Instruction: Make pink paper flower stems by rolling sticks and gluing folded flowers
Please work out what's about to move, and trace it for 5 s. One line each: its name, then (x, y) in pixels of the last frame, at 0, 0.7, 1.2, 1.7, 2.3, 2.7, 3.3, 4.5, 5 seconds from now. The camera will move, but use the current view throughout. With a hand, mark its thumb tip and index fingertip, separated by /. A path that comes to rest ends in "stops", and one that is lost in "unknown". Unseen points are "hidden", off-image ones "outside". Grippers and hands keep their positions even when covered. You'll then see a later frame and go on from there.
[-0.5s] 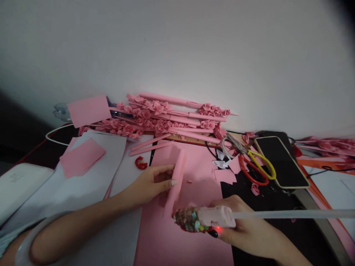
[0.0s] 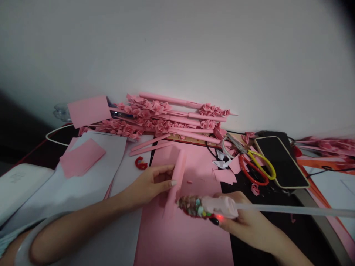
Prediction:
pink hot glue gun: (208, 208) (210, 199) (218, 182) (215, 188) (238, 164) (231, 157) (242, 157) (242, 161) (242, 161)
rolled pink paper tube: (176, 184) (176, 187) (175, 190) (175, 194) (173, 199) (171, 202) (167, 208) (180, 182) (175, 182)
left hand: (179, 182)/(184, 175) (180, 187)/(186, 176) (178, 189)/(187, 178) (178, 194)/(188, 180) (178, 199)/(189, 191) unknown
right hand: (215, 217)/(223, 224) (214, 205)/(224, 215) (219, 193)/(220, 201) (218, 194)/(222, 203) (232, 176)/(233, 184) (235, 171)/(238, 153) (234, 176)/(233, 161) (193, 183)/(188, 185) (192, 183)/(188, 185)

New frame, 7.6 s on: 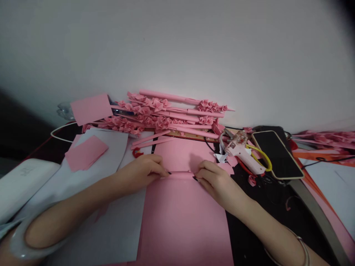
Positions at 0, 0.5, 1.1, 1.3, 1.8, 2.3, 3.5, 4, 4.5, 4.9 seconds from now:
rolled pink paper tube: (180, 176) (179, 174) (180, 176) (180, 172) (183, 178) (185, 169) (183, 175) (184, 173) (184, 169) (184, 173)
left hand: (163, 174)/(170, 180) (163, 171)/(171, 174) (162, 176)/(167, 176) (166, 174)/(170, 172) (170, 175)/(174, 176) (170, 173)/(174, 164) (170, 178)/(170, 178) (169, 177)/(170, 176) stops
right hand: (198, 176)/(194, 181) (199, 173)/(194, 174) (200, 177)/(196, 175) (203, 172)/(198, 170) (201, 181)/(196, 172) (201, 174)/(199, 171) (201, 177)/(195, 172) (207, 175)/(199, 170) (215, 171)/(204, 165) (208, 175)/(203, 171)

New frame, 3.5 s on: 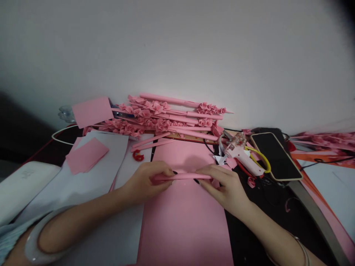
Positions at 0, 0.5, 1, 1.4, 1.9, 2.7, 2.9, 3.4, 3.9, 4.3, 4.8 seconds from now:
rolled pink paper tube: (183, 177) (184, 175) (184, 171) (184, 175) (182, 177) (190, 170) (190, 169) (188, 163) (188, 161) (187, 170) (187, 170)
left hand: (170, 180)/(170, 180) (169, 179)/(169, 178) (168, 177)/(169, 176) (169, 178)/(171, 176) (172, 179)/(176, 176) (168, 174)/(176, 167) (168, 173)/(176, 166) (164, 167)/(172, 160) (163, 161)/(171, 158) (171, 168)/(173, 164) (173, 168)/(174, 162)
right hand: (201, 179)/(195, 174) (207, 176)/(198, 172) (215, 173)/(203, 167) (208, 177)/(202, 173) (208, 180)/(201, 175) (215, 173)/(209, 168) (215, 173)/(210, 168) (219, 168)/(212, 160) (222, 166)/(221, 164) (207, 178)/(205, 178) (208, 180)/(207, 184)

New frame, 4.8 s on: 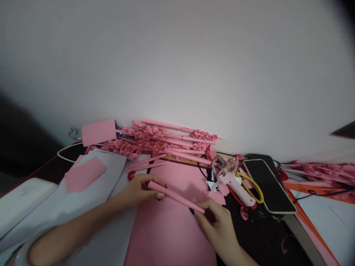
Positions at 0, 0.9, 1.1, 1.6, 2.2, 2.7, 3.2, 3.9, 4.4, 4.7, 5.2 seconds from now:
rolled pink paper tube: (176, 197) (178, 177) stops
flattened pink paper stick: (146, 161) (148, 158) (151, 159) (163, 196) (164, 215) (154, 207) (154, 214) (153, 216) (152, 199) (151, 199) (153, 203)
flattened pink paper stick: (146, 167) hidden hidden (162, 201) (173, 219) (192, 235) (184, 232) (178, 208) (172, 196) (170, 200) (170, 208)
left hand: (163, 194)/(165, 187) (144, 165)/(158, 159) (145, 166)/(159, 159) (171, 196)/(171, 204) (176, 203)/(177, 216) (168, 191)/(157, 204) (175, 202)/(180, 222) (172, 200)/(163, 223) (165, 194)/(168, 191) (164, 188)/(166, 193) (169, 197)/(169, 202)
right hand: (196, 209)/(196, 213) (212, 194)/(207, 185) (216, 195)/(211, 185) (211, 203)/(208, 190) (200, 201)/(202, 213) (206, 195)/(205, 205) (205, 196)/(202, 204) (205, 195)/(205, 205) (196, 209)/(198, 210) (187, 222)/(191, 219) (183, 234)/(183, 223)

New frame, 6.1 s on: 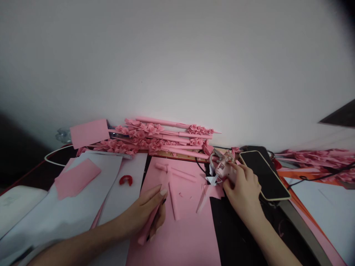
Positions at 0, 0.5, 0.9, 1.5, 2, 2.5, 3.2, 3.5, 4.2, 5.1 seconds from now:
pink hot glue gun: (227, 168) (233, 165) (228, 173) (198, 198) (200, 195) (202, 191) (199, 202) (199, 200) (200, 202) (202, 198)
flattened pink paper stick: (154, 211) (158, 209) (159, 210) (163, 215) (162, 215) (162, 217) (164, 216) (164, 216) (165, 218) (164, 219)
left hand: (169, 189)/(163, 207) (168, 194)/(168, 202) (170, 194)/(169, 206) (176, 207)/(174, 214) (176, 208)/(177, 215) (176, 209)/(177, 217) (177, 209)/(172, 218) (176, 211)/(175, 218) (177, 213)/(179, 220) (175, 210)/(176, 217)
right hand: (228, 177)/(231, 164) (232, 176)/(237, 165) (219, 185)/(220, 188) (199, 206)/(193, 201) (200, 202)/(195, 199) (202, 198)/(205, 205) (197, 214)/(202, 217) (197, 211)/(203, 216) (197, 212)/(204, 218) (200, 208)/(201, 210)

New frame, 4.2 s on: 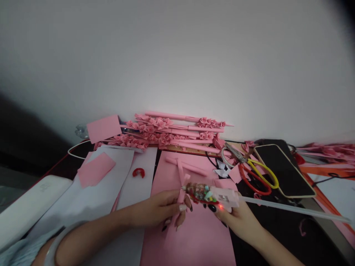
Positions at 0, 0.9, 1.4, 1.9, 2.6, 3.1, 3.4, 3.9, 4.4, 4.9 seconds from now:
pink hot glue gun: (212, 196) (215, 192) (222, 185) (224, 184) (214, 191) (221, 183) (211, 194) (218, 184) (222, 186) (216, 189)
left hand: (189, 205)/(191, 212) (187, 203)/(188, 209) (189, 208)/(185, 218) (189, 206)/(187, 214) (188, 207)/(187, 216) (189, 208)/(184, 217) (189, 206)/(184, 216) (189, 206)/(186, 214) (189, 211)/(191, 214) (191, 208)/(196, 210)
right hand: (209, 206)/(216, 212) (213, 202)/(213, 204) (218, 193)/(219, 202) (219, 192)/(222, 205) (211, 199)/(215, 204) (217, 192)/(217, 201) (209, 206)/(214, 209) (214, 194)/(218, 201) (219, 193)/(219, 200) (214, 198)/(214, 204)

